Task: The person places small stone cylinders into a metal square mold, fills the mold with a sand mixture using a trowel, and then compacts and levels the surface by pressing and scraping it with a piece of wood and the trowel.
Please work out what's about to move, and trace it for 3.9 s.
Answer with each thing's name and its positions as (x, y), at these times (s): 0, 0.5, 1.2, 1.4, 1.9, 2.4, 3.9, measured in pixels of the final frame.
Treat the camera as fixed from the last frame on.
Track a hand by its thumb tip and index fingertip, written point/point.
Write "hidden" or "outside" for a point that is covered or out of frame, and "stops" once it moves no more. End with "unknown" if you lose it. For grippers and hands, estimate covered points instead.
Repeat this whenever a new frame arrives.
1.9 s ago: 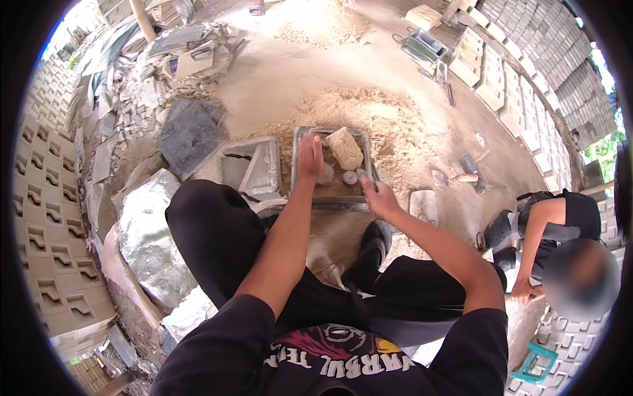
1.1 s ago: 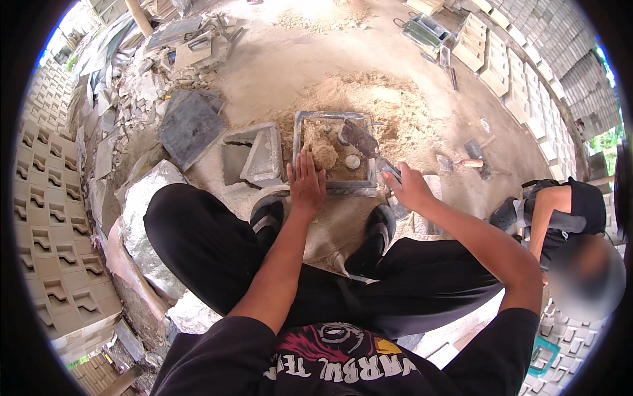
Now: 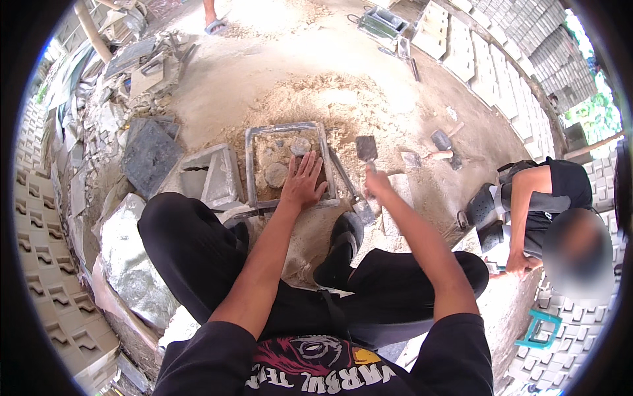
flat-bladed metal trowel: (369, 157) (352, 132) (353, 149) (329, 163) (353, 147) (355, 152) (366, 141)
left hand: (326, 183)/(317, 157) (331, 181)/(317, 156) (322, 168)/(309, 147) (292, 155)/(281, 140) (319, 171)/(306, 151) (322, 145)/(308, 126) (300, 171)/(284, 148)
right hand: (366, 165)/(366, 181) (350, 135)/(357, 145) (355, 164)/(359, 178) (341, 187)/(352, 186) (369, 177)/(382, 170) (372, 180)/(386, 176) (371, 150)/(380, 173)

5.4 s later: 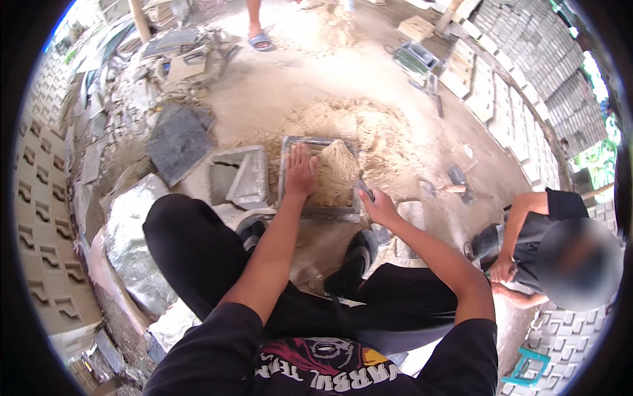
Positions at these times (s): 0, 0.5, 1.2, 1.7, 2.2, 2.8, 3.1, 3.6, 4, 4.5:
flat-bladed metal trowel: (352, 175) (375, 162) (394, 163) (394, 166) (384, 165) (363, 155) (371, 158) (394, 158) (391, 193) (373, 167)
left hand: (315, 158)/(304, 144) (331, 169)/(307, 148) (355, 153)/(340, 136) (353, 161)/(346, 142) (342, 191)/(345, 175) (300, 209)/(304, 193) (302, 190)/(291, 170) (329, 181)/(321, 158) (341, 187)/(335, 165) (327, 193)/(321, 172)
right hand: (359, 192)/(371, 202) (390, 191)/(400, 187) (408, 191)/(418, 190) (408, 193)/(418, 191) (400, 189)/(412, 186) (382, 176)/(395, 169) (389, 178)/(400, 173) (401, 173)/(410, 184) (392, 201)/(392, 212) (372, 171)/(374, 184)

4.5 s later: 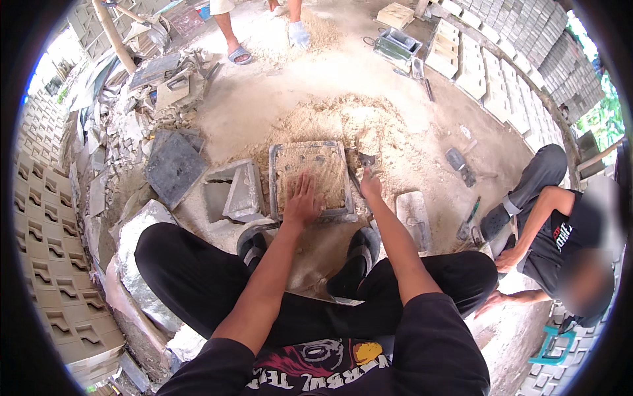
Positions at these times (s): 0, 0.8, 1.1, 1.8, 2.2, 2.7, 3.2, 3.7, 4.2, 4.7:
flat-bladed metal trowel: (367, 163) (336, 176) (372, 157) (388, 134) (387, 123) (386, 120) (390, 124) (398, 131) (388, 137) (394, 145)
left hand: (320, 196)/(311, 176) (285, 170)/(276, 159) (329, 197)/(321, 176) (310, 165)/(288, 152) (338, 157)/(323, 140) (349, 197)/(348, 175) (338, 207)/(334, 181) (330, 201)/(324, 177) (348, 207)/(340, 182) (340, 170)/(338, 150)
right hand: (365, 167)/(371, 179) (352, 195)/(370, 188) (392, 178)/(408, 176) (403, 157)/(418, 159) (404, 150)/(420, 151) (404, 144)/(420, 145) (405, 146)/(422, 144) (411, 150)/(427, 150) (404, 156)/(420, 153) (408, 165)/(425, 163)

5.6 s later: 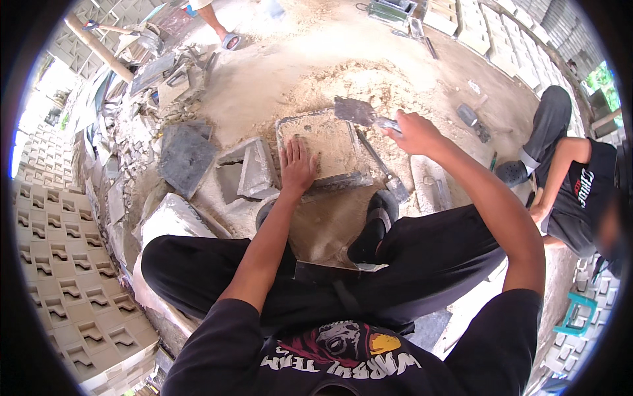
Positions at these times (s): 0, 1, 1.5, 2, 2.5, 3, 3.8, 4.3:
flat-bladed metal trowel: (367, 117) (387, 126) (394, 131) stops
metal tamper rod with block head: (382, 166) (382, 166) (379, 152) (380, 159) (403, 121) (353, 104) (343, 113) (344, 127)
left hand: (315, 157)/(299, 139) (346, 142)/(336, 120) unknown
right hand: (386, 132)/(403, 128) (378, 143)/(382, 146) (373, 153)/(377, 147) (374, 164)/(378, 158) (397, 100)/(395, 120) (356, 87)/(357, 117) (345, 98)/(348, 128) (345, 109)/(351, 137)

